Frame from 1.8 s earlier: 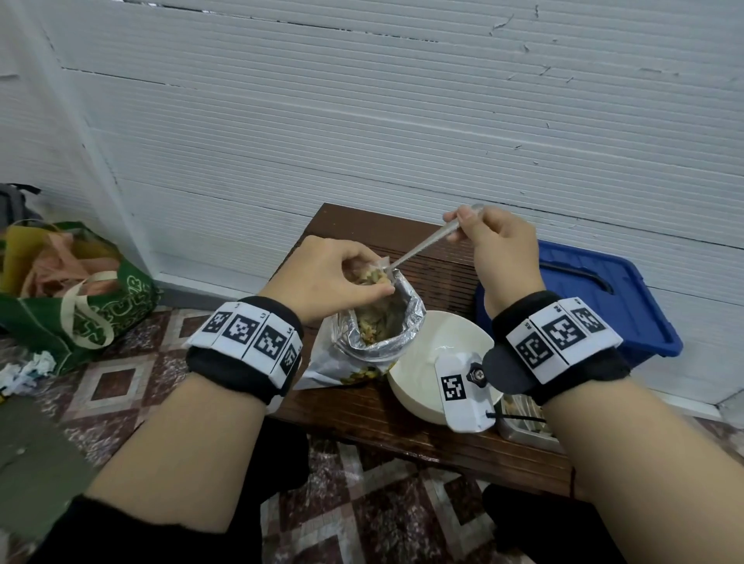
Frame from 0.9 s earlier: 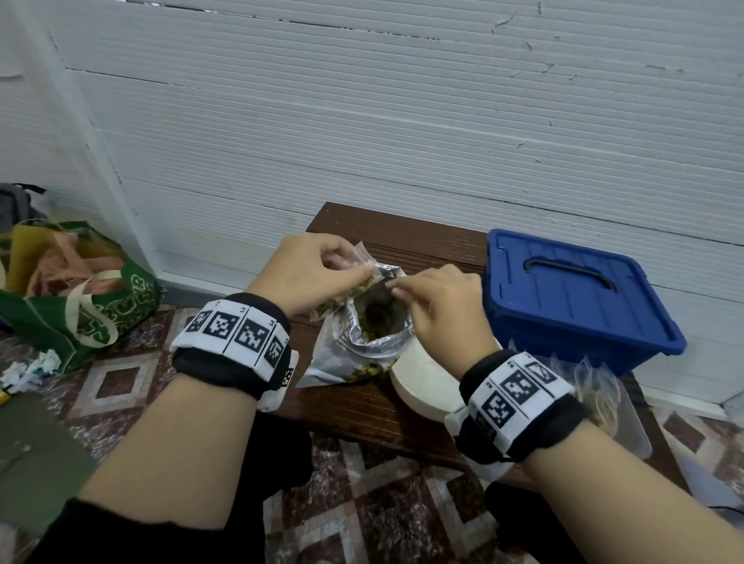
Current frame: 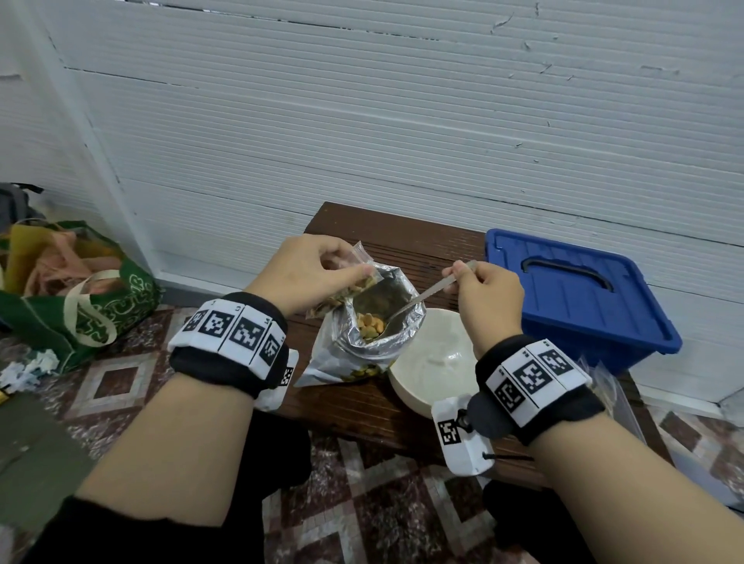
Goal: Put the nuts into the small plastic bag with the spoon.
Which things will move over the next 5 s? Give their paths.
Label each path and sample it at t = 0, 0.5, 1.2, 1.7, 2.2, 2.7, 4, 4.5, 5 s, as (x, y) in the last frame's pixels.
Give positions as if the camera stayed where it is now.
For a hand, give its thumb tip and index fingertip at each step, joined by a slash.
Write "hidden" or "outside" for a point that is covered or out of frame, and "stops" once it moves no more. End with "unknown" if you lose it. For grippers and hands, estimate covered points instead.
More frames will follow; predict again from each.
metal spoon: (416, 300) (462, 256) (431, 246) (462, 238) (403, 309) (411, 299) stops
small clear plastic bag: (351, 276) (354, 274) (368, 277) (356, 272) (358, 256) (410, 252) (534, 363) (530, 344) (614, 364)
left hand: (372, 269)/(367, 267) (372, 277)/(365, 275) (395, 297)/(386, 273) (377, 274)/(367, 267) (377, 244)/(374, 230) (427, 239)/(428, 219) (537, 376)/(543, 346) (522, 353)/(529, 337) (535, 373)/(530, 342)
right hand: (462, 262)/(442, 280) (525, 216)/(501, 239) (479, 206)/(459, 228) (526, 194)/(502, 202) (416, 281)/(409, 293) (467, 264)/(443, 282) (551, 333)/(540, 343) (526, 343)/(539, 337) (639, 349)/(638, 351)

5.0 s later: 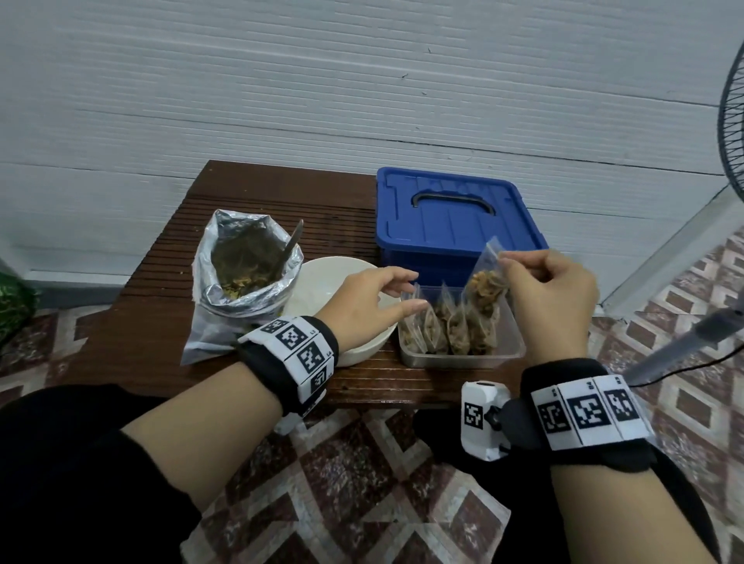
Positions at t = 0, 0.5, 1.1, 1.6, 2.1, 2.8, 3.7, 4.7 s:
small clear plastic bag: (486, 279) (517, 300) (503, 325) hidden hidden hidden hidden hidden
small clear plastic bag: hidden hidden hidden hidden (372, 293) (396, 260) (409, 286) (211, 173)
left hand: (423, 302)/(418, 273) (419, 309)/(417, 285) (407, 311)/(409, 281) (372, 340)/(363, 301) (375, 279)/(372, 282) (375, 266)/(374, 232) (426, 304)/(419, 277) (251, 198)/(225, 155)
right hand: (506, 261)/(503, 262) (540, 284)/(531, 279) (505, 287)/(509, 301) (438, 281)/(441, 281) (423, 286)/(425, 284) (425, 287)/(425, 288) (429, 283)/(427, 278) (290, 227)/(303, 223)

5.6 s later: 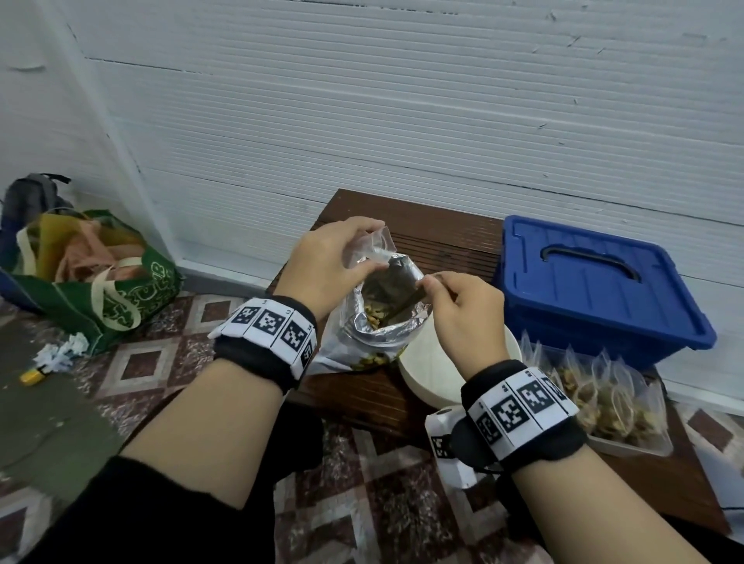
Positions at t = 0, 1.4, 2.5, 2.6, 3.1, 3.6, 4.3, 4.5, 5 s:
metal spoon: (407, 302) (459, 228) (428, 214) (421, 206) (430, 244) (399, 300) (424, 287) (436, 275) (460, 238)
small clear plastic bag: (369, 245) (348, 252) (386, 251) (375, 240) (351, 269) (345, 275) (343, 275) (338, 274) (351, 269)
left hand: (386, 268)/(382, 227) (372, 276)/(367, 236) (410, 273)/(404, 240) (398, 258)/(389, 234) (379, 278)/(369, 261) (374, 280)/(367, 262) (370, 278)/(363, 264) (370, 280)/(365, 264) (381, 284)/(374, 263)
right hand: (426, 278)/(417, 296) (528, 196)/(505, 205) (463, 177)/(448, 202) (456, 169)/(438, 177) (463, 207)/(446, 208) (401, 281)/(393, 289) (472, 245)/(450, 259) (498, 226)/(472, 240) (523, 192)/(497, 213)

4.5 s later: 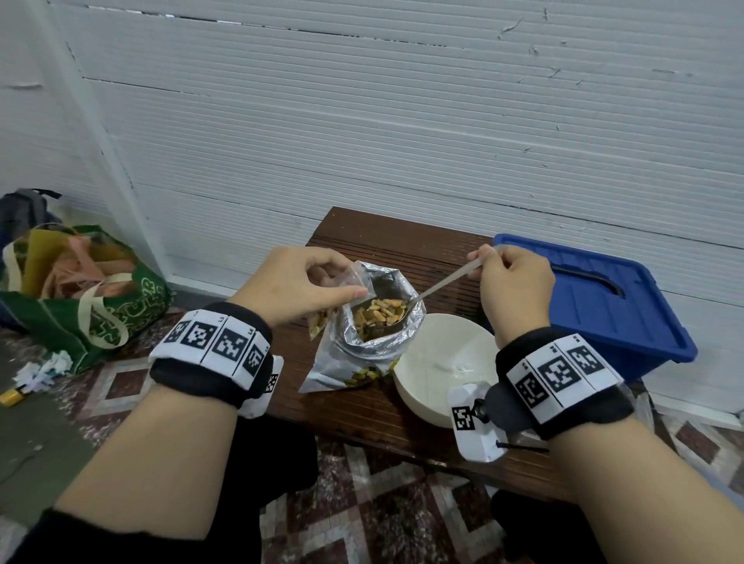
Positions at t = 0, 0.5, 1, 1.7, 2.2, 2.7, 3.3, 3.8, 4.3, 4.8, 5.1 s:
metal spoon: (430, 291) (453, 256) (434, 257) (436, 232) (442, 269) (389, 310) (428, 298) (466, 257) (438, 257) (434, 231) (453, 209)
small clear plastic bag: (337, 291) (350, 286) (372, 283) (372, 275) (361, 276) (354, 281) (353, 281) (356, 287) (372, 284) (374, 268) (357, 256)
left hand: (368, 296)/(363, 281) (379, 301)/(371, 280) (394, 304)/(386, 281) (394, 302)/(387, 253) (380, 296)/(375, 262) (380, 298)/(371, 267) (374, 298)/(368, 266) (374, 307)/(375, 271) (391, 310)/(384, 272) (403, 288)/(387, 258) (385, 269)/(365, 252)
right hand: (489, 245)/(465, 258) (512, 213)/(488, 232) (480, 217)/(459, 240) (485, 191)/(464, 198) (489, 224)/(471, 234) (393, 305)/(386, 319) (485, 259)/(463, 274) (534, 212)/(508, 235) (493, 220)/(472, 246) (480, 192)/(459, 198) (524, 172)/(498, 175)

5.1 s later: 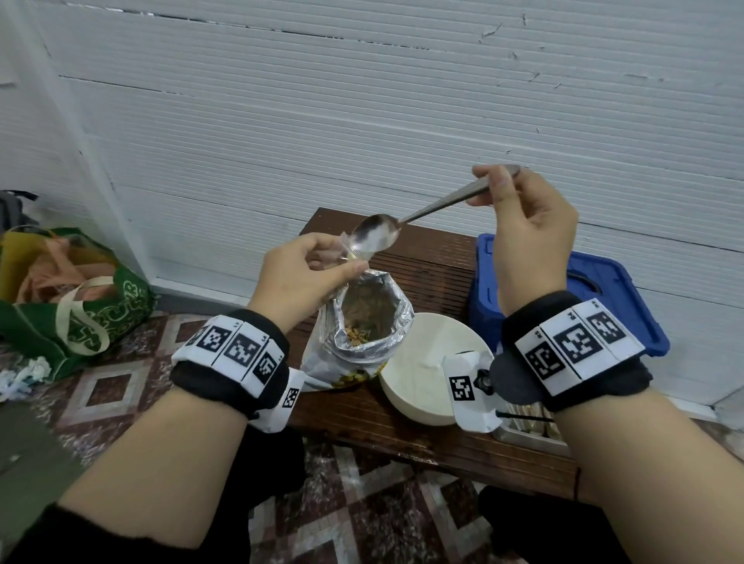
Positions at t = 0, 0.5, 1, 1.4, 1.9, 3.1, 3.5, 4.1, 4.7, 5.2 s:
metal spoon: (432, 208) (404, 301) (411, 300) (410, 269) (412, 258) stops
foil pouch of nuts: (357, 331) (357, 331) (357, 331) (353, 321) (358, 315) (368, 315) stops
small clear plastic bag: (339, 256) (346, 244) (354, 247) (348, 237) (351, 243) (537, 347) (534, 361) (545, 361) (647, 365) (616, 393)
left hand: (368, 269)/(348, 252) (365, 251)/(348, 229) (374, 255)/(359, 226) (367, 252)/(349, 226) (369, 258)/(358, 229) (534, 371)/(529, 321) (516, 380)/(518, 342) (518, 360)/(514, 330) (513, 345)/(514, 336) (513, 350)/(516, 341)
right hand: (501, 173)/(476, 175) (433, 268)/(420, 285) (399, 302)/(401, 308) (397, 276)/(392, 277) (394, 266)/(398, 268) (537, 326)/(532, 340) (530, 333)/(527, 348) (545, 338)/(542, 342) (657, 339)/(648, 340) (612, 373)/(600, 371)

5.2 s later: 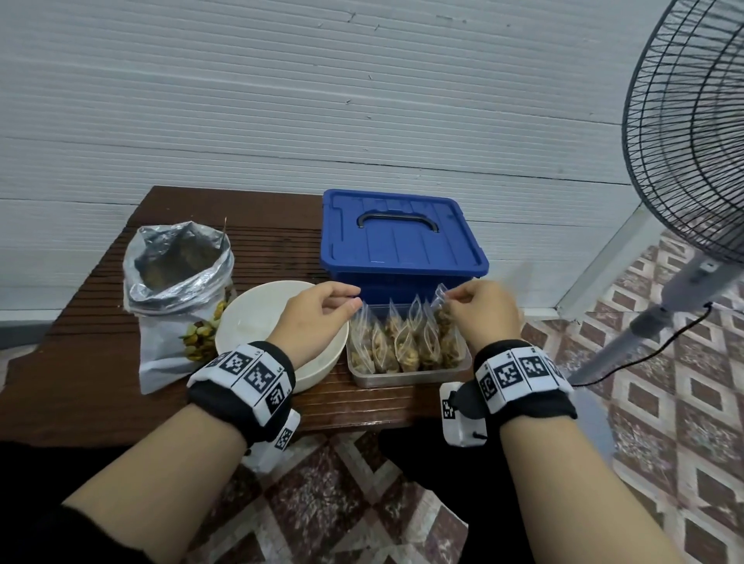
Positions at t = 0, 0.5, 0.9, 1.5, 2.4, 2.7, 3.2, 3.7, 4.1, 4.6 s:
small clear plastic bag: hidden hidden (313, 338) (318, 302) (303, 260) (319, 262) (334, 317) (330, 290) (330, 308) (334, 305)
left hand: (356, 299)/(360, 290) (328, 313)/(325, 298) (316, 363)/(309, 323) (312, 310)/(314, 299) (307, 276)/(300, 279) (317, 288)/(299, 271) (344, 366)/(350, 279) (308, 294)/(288, 249) (346, 351)/(338, 255) (353, 335)/(344, 289)
right hand: (449, 299)/(440, 300) (398, 278)/(404, 268) (343, 300)/(345, 291) (331, 304)/(341, 291) (328, 297)/(333, 294) (347, 297)/(343, 302) (350, 305)/(355, 316) (367, 287)/(368, 298) (356, 290)/(362, 303) (353, 281)/(352, 298)

